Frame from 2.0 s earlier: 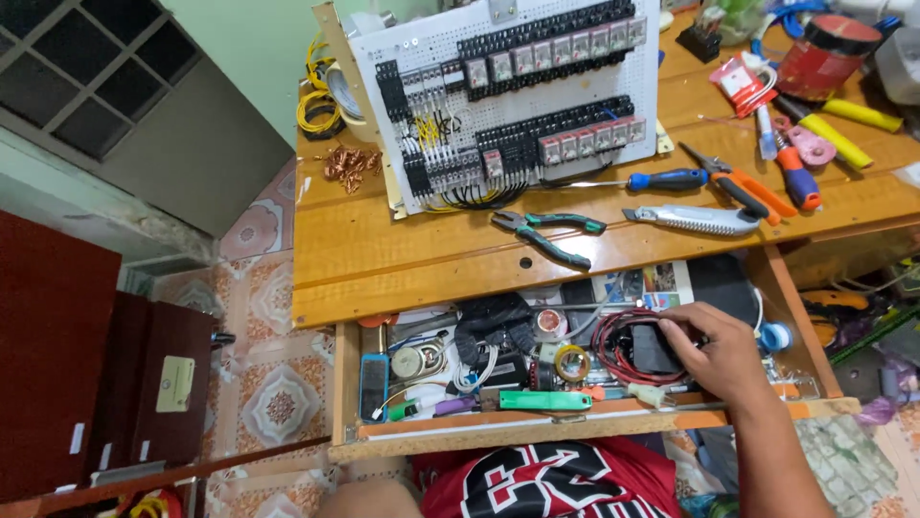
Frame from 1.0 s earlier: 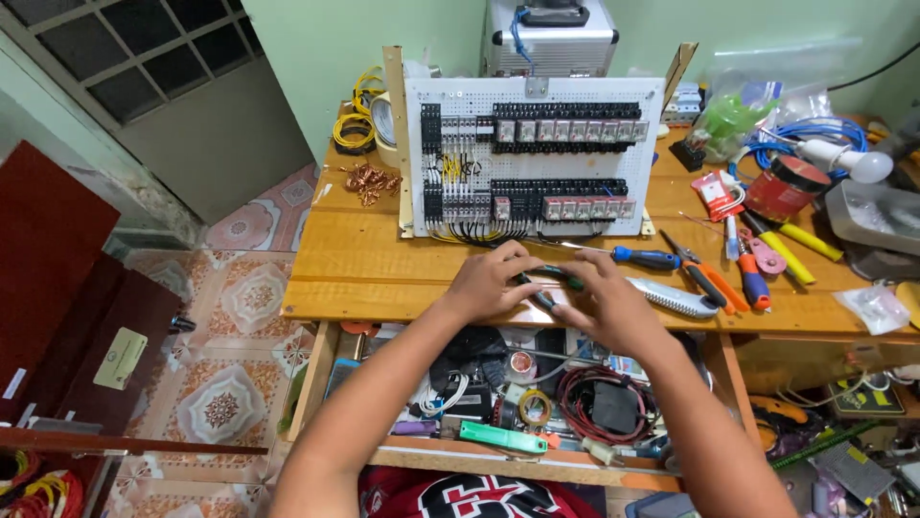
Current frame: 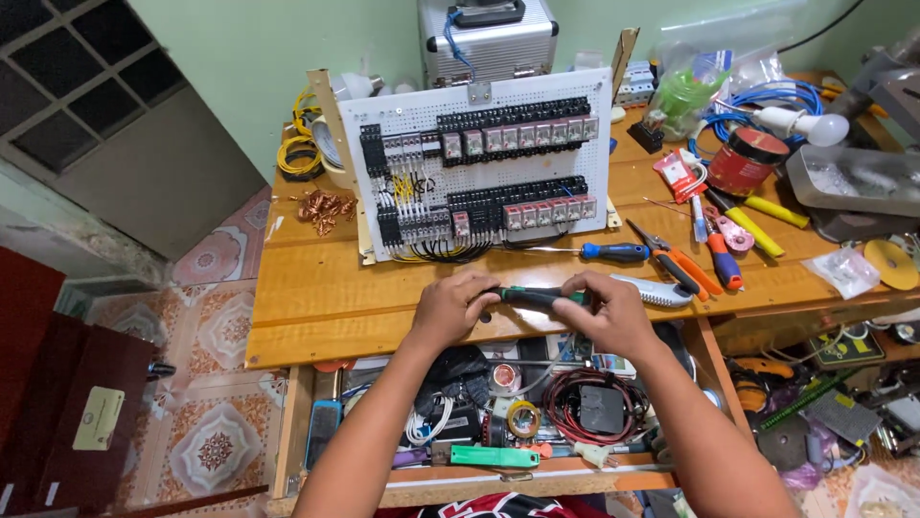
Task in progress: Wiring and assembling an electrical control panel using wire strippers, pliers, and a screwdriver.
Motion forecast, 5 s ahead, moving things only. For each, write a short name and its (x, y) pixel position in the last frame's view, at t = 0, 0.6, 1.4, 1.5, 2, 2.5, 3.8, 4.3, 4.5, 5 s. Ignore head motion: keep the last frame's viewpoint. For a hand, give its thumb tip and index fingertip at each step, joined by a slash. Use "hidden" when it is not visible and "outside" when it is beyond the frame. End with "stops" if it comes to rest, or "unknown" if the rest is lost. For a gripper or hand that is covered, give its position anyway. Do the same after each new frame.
green and black pliers: (526, 296) (523, 288) (516, 298) (517, 300) (506, 316) (326, 292) (325, 301) (314, 314) (273, 321) (273, 321)
blue and black screwdriver: (598, 252) (598, 252) (598, 252) (598, 252) (598, 252) (598, 252) (606, 259) (831, 303) (776, 302) (614, 299)
left hand: (496, 296)/(499, 283) (492, 299)/(493, 286) (482, 287)/(483, 282) (486, 294)/(488, 285) (491, 319)/(491, 293) (321, 304)/(313, 280) (312, 307)/(307, 283) (331, 310)/(304, 276) (366, 272)/(355, 248) (430, 175)/(412, 187)
right hand: (554, 305)/(564, 294) (572, 272)/(561, 297) (547, 305)/(543, 317) (547, 305)/(546, 320) (519, 337)/(518, 321) (525, 324)/(522, 297) (621, 270)/(617, 245) (840, 327)/(854, 285) unknown

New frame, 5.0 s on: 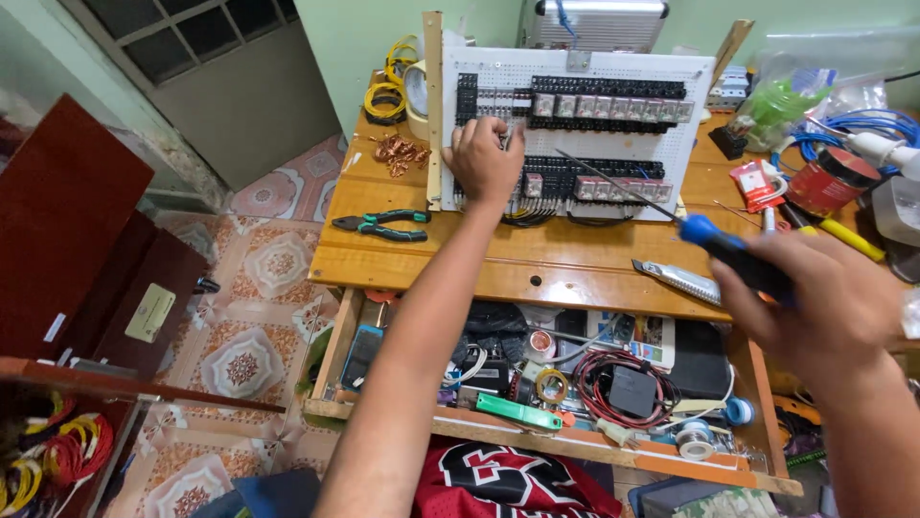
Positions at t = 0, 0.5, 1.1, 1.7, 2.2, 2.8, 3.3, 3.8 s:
blue and black screwdriver: (712, 239) (635, 166) (692, 259) (688, 267) (681, 269) stops
left hand: (523, 124)/(504, 133) (509, 125)/(507, 123) (498, 93)/(498, 100) (530, 115)/(530, 74) (526, 107)/(524, 87) (523, 114)/(518, 92) (520, 112)/(519, 84) (523, 117)/(523, 83)
right hand: (716, 266)/(755, 241) (643, 182)/(673, 168) (721, 265)/(730, 263) (713, 271)/(721, 268) (702, 274)/(712, 268) (691, 272)/(701, 267) stops

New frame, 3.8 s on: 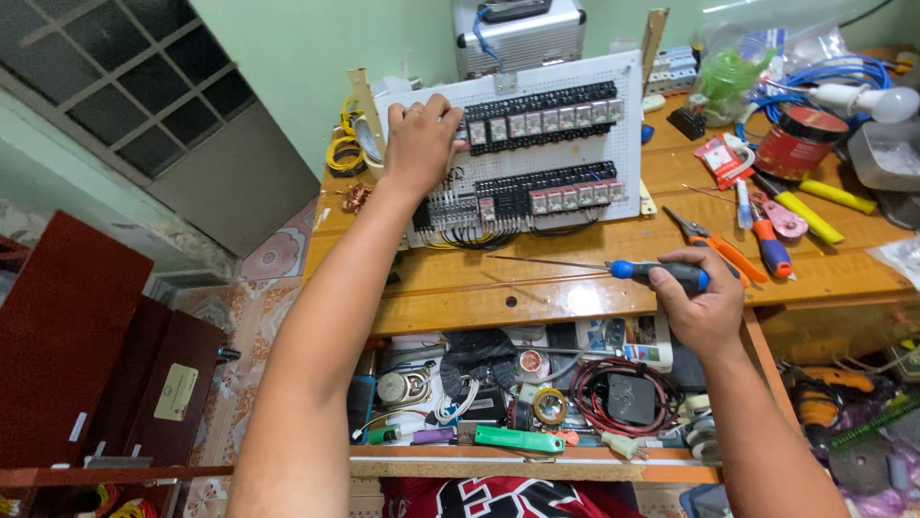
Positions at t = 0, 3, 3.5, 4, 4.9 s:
blue and black screwdriver: (632, 270) hidden hidden hidden outside
right hand: (656, 270)/(667, 261) outside outside outside outside

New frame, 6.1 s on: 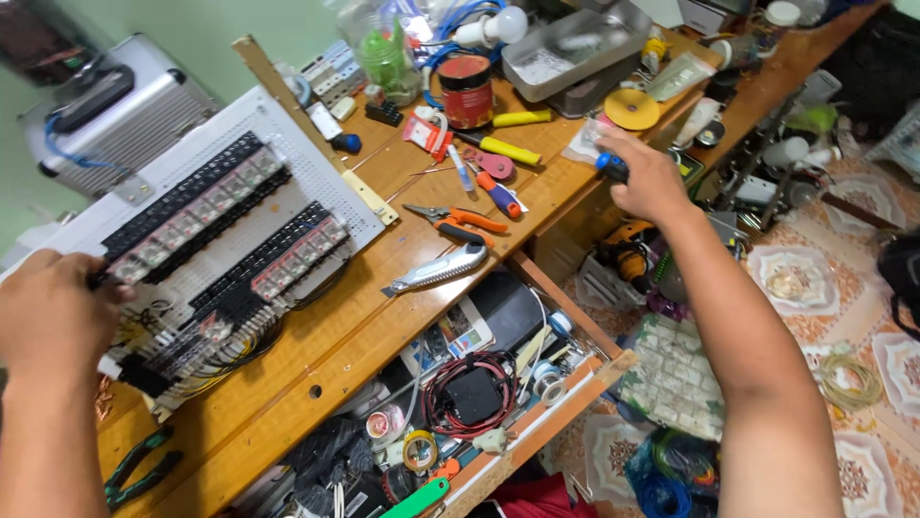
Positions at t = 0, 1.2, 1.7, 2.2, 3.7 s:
blue and black screwdriver: (611, 165) (454, 34) hidden hidden (443, 23)
red jar with black rim: (466, 92) (450, 61) hidden hidden hidden
coil of blue wire: (463, 32) (463, 32) (463, 32) (463, 32) (448, 68)
left hand: (128, 284)/(100, 264) (132, 285)/(108, 273) (130, 286)/(109, 275) (133, 285)/(112, 274) (103, 281)/(111, 269)
right hand: (625, 187)/(598, 144) (434, 61)/(462, 34) unknown

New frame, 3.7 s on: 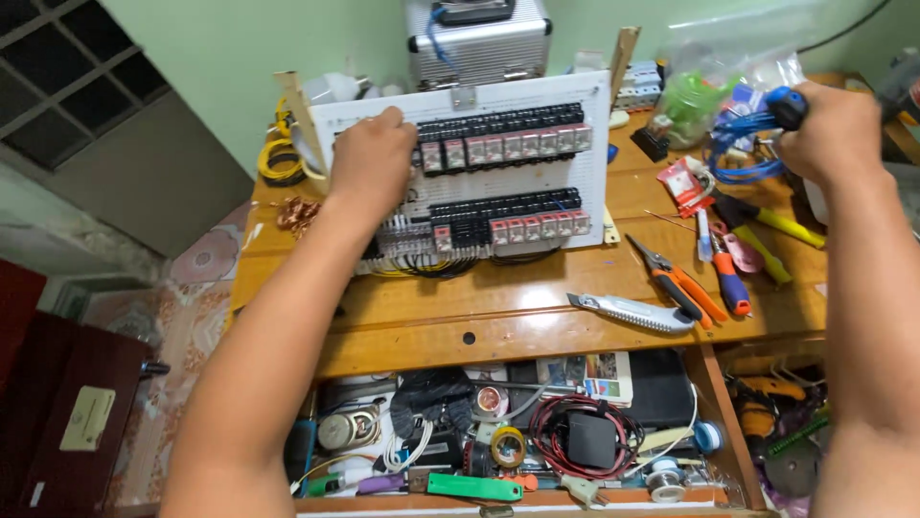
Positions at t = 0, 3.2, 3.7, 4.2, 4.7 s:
blue and black screwdriver: (783, 105) hidden hidden (396, 294) (414, 296)
coil of blue wire: (747, 144) outside hidden hidden hidden
left hand: (389, 155)/(400, 150) outside outside outside (66, 389)/(42, 343)

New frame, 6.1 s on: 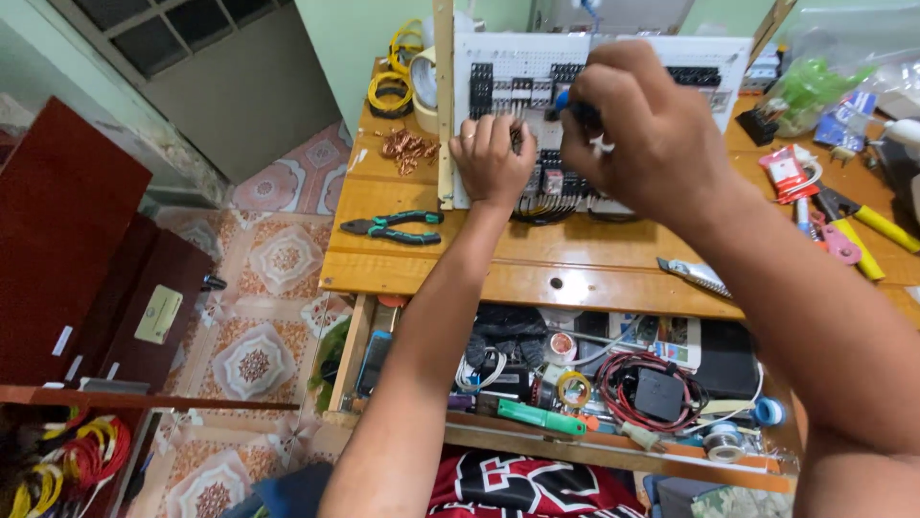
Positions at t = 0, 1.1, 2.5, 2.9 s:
blue and black screwdriver: (569, 104) (594, 148) (576, 124) (561, 112)
right hand: (575, 109)/(584, 84) (603, 161)/(607, 169) (529, 146)/(553, 137) (552, 141)/(548, 129)

